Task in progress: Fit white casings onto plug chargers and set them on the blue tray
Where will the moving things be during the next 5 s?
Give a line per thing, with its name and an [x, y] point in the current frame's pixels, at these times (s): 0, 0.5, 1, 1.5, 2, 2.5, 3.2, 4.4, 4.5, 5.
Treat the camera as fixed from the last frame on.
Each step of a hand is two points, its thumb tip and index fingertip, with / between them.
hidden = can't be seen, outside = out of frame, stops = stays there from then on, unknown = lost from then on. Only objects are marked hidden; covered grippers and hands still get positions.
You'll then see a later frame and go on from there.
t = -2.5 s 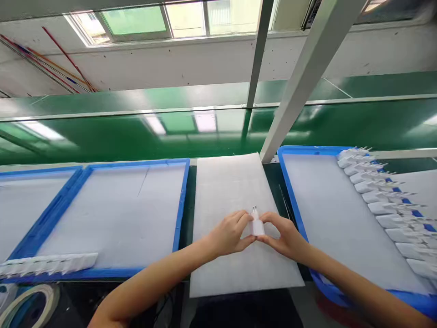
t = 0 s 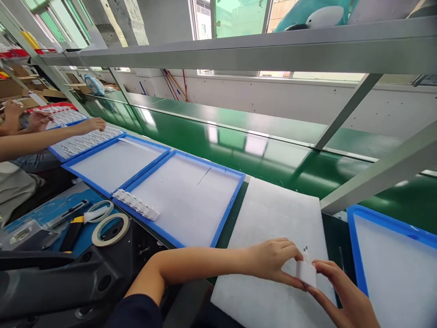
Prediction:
white plug charger: [306, 271] [316, 266] [314, 264] [314, 265] [319, 265] [323, 265] [315, 266] [317, 264] [316, 262] [298, 243]
left hand: [307, 295]/[302, 264] [312, 297]/[303, 262] [310, 289]/[294, 266] [310, 288]/[294, 268] [305, 274]/[298, 260] [313, 272]/[312, 253] [314, 272]/[312, 269] [312, 262]/[309, 268] [311, 260]/[308, 266] [293, 226]/[301, 248]
right hand: [310, 282]/[312, 266] [309, 286]/[315, 270] [311, 280]/[313, 270] [310, 283]/[312, 271] [315, 282]/[319, 268] [318, 276]/[328, 269] [315, 267]/[306, 255] [323, 264]/[306, 253] [321, 269]/[306, 251] [295, 250]/[295, 237]

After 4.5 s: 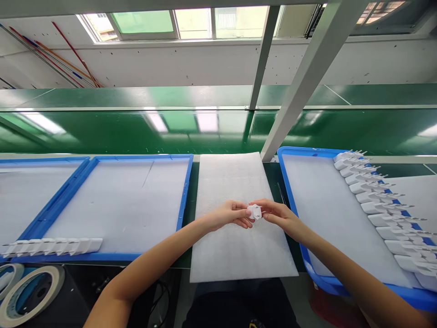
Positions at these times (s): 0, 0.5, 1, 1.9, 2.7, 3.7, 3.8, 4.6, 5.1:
white plug charger: [255, 212] [240, 203] [112, 247] [102, 249] stops
left hand: [254, 212]/[256, 216] [236, 191]/[248, 205] [238, 193]/[243, 200] [230, 190]/[232, 191] [232, 186]/[235, 189] [232, 185]/[235, 188] [232, 185]/[235, 188] [232, 183]/[231, 179] unknown
right hand: [261, 214]/[250, 206] [239, 212]/[238, 200] [113, 261]/[116, 251] [220, 216]/[216, 217] [244, 205]/[242, 206] [243, 208]/[242, 205] [243, 208]/[242, 205] [240, 196]/[240, 193] [238, 194]/[237, 186]

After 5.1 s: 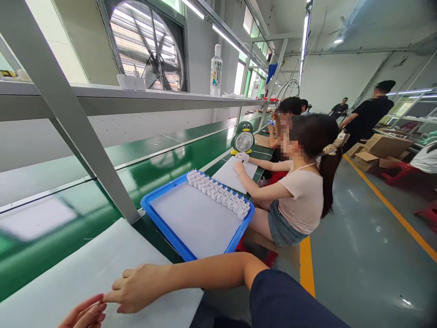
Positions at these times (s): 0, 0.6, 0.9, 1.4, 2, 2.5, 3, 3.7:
right hand: [113, 311]/[108, 302] [106, 324]/[94, 316] outside outside outside outside outside outside

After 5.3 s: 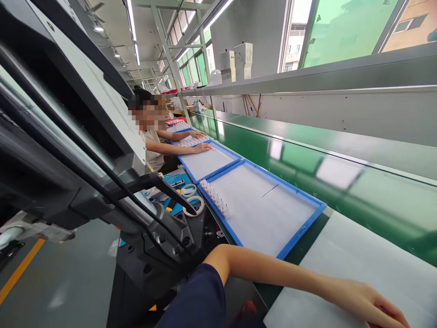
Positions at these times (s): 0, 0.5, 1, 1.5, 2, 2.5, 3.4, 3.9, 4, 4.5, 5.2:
left hand: outside outside outside [413, 311]/[397, 311] [434, 321]/[408, 316] [428, 318]/[407, 316] [428, 322]/[402, 316] [418, 325]/[403, 326] [409, 326]/[401, 326] [393, 244]/[404, 252] [369, 245]/[387, 252]

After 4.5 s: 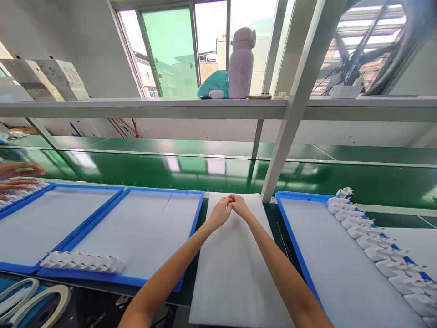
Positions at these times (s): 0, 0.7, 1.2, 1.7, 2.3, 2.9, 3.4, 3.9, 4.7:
left hand: [231, 203]/[236, 203] [228, 209]/[234, 207] [229, 212]/[236, 207] [231, 212]/[237, 208] [232, 215]/[237, 209] [232, 215]/[237, 210] [231, 215]/[237, 210] [232, 216]/[237, 211] [238, 229]/[235, 213]
right hand: [223, 201]/[225, 201] [223, 203]/[224, 204] [224, 203]/[225, 204] [226, 204]/[226, 205] [231, 207]/[227, 207] [231, 207]/[228, 207] [231, 207]/[227, 207] [227, 206]/[226, 207] [254, 188]/[256, 186]

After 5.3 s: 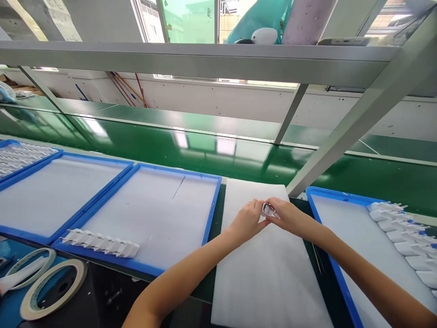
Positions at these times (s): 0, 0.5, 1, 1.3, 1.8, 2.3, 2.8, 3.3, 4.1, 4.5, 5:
white plug charger: [268, 210] [290, 233] [291, 245] [291, 247] [292, 247] [293, 248] [293, 249] [293, 254] [292, 246] [292, 253] [291, 257]
left hand: [271, 219]/[268, 206] [286, 245]/[293, 232] [298, 260]/[293, 249] [297, 261]/[296, 250] [298, 258]/[295, 248] [300, 258]/[297, 248] [301, 259]/[296, 248] [306, 266]/[300, 250] [300, 259]/[292, 244] [302, 267]/[287, 253] [301, 276]/[284, 255]
right hand: [267, 213]/[265, 211] [308, 238]/[304, 234] [313, 247]/[306, 244] [309, 249]/[306, 246] [308, 247]/[306, 244] [309, 250]/[307, 246] [305, 250]/[303, 248] [302, 255]/[299, 253] [303, 259]/[296, 244] [295, 261]/[302, 263] [293, 267]/[308, 269]

